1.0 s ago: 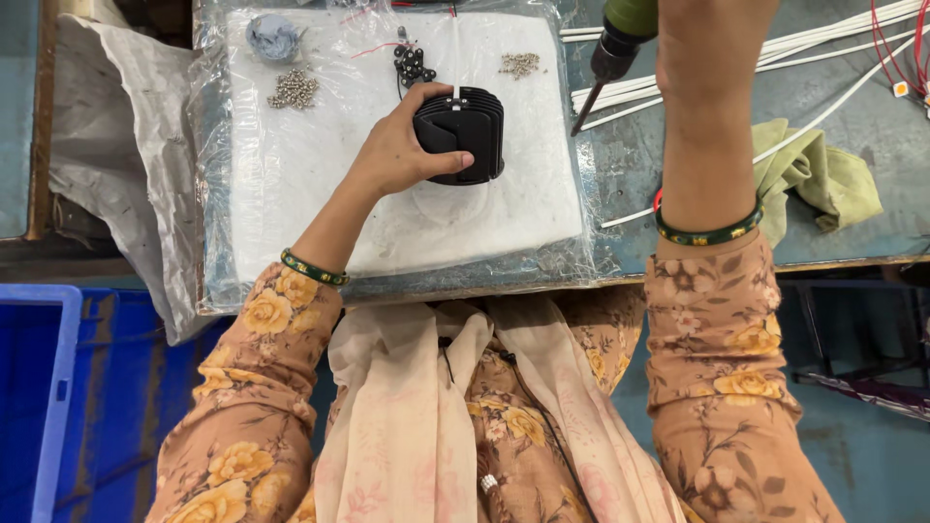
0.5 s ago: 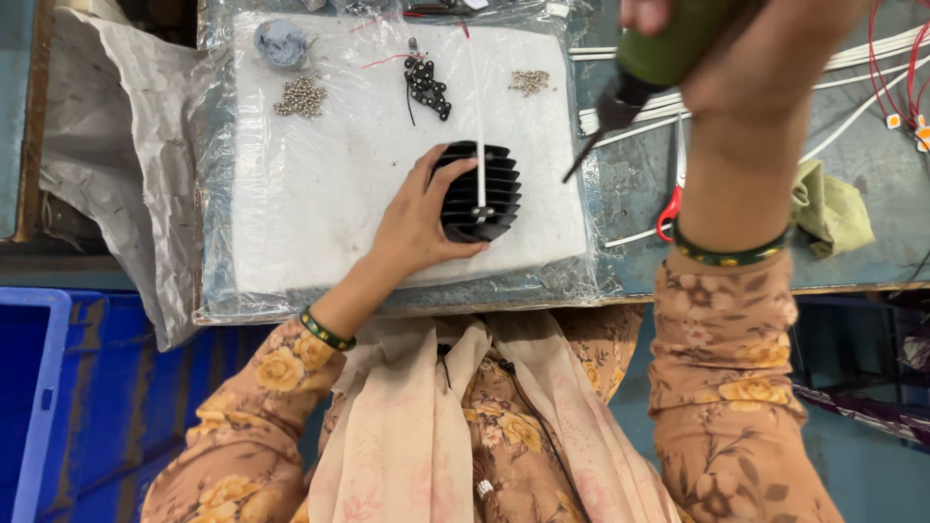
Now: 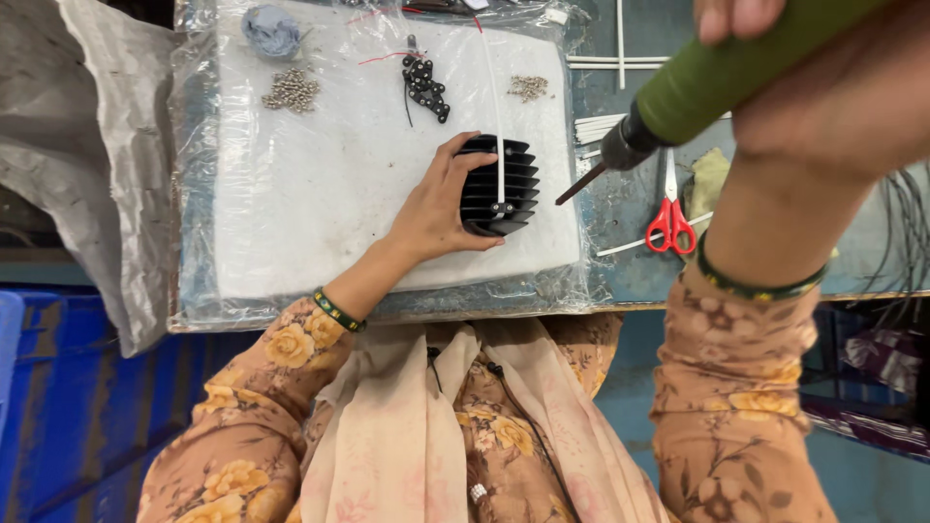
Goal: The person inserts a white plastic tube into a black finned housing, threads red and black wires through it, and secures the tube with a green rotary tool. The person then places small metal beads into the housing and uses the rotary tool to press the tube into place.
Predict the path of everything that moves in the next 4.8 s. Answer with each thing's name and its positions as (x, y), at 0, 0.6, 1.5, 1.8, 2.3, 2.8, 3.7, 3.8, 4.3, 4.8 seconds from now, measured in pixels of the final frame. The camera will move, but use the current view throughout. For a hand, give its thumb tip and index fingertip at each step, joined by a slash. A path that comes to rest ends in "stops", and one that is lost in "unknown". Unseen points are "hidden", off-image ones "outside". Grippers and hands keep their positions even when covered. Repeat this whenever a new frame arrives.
black finned housing with white tube: (494, 185) (500, 172) (502, 168) (501, 168) (507, 163) (506, 162) (509, 164) stops
green rotary tool: (712, 80) (745, 115) (736, 127) (729, 113) (733, 150) (723, 138) (749, 105) (750, 109) (732, 115) (728, 112)
left hand: (498, 244)/(491, 155) (512, 208)/(507, 197) (515, 209)/(512, 199) (516, 211)/(512, 201) (521, 209)/(514, 200) (521, 207)/(515, 199) (522, 210)/(518, 193) (522, 216)/(520, 191) (522, 231)/(527, 191) (523, 228)/(525, 189)
right hand: outside outside/(761, 77) outside/(784, 114) outside/(757, 97) (851, 99)/(745, 128) (905, 166)/(746, 105) (925, 162)/(782, 68) outside/(796, 37) outside/(786, 61) outside/(780, 56)

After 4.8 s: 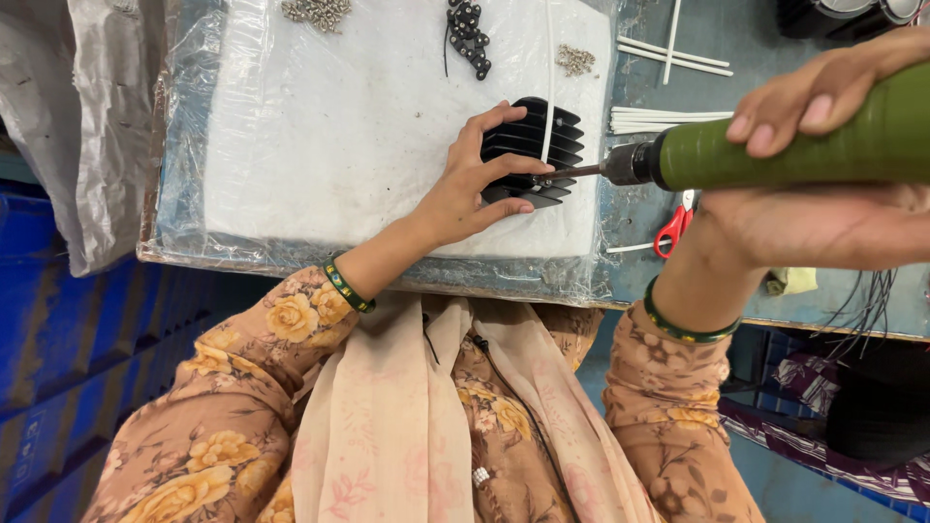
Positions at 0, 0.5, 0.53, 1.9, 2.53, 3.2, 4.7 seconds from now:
black finned housing with white tube: (530, 151) (534, 150) (536, 151) (542, 145) (536, 150) (551, 121) outside
green rotary tool: (785, 145) (773, 148) (769, 147) (769, 184) (823, 138) (873, 89) hidden
left hand: (532, 214)/(544, 175) (537, 221)/(548, 149) (537, 222)/(549, 149) (538, 209)/(559, 137) (530, 219)/(549, 134) (552, 159)/(556, 68) outside
right hand: outside/(853, 101) outside/(816, 118) outside/(814, 123) outside/(834, 146) outside/(893, 36) outside/(924, 31) (528, 131)/(559, 85)

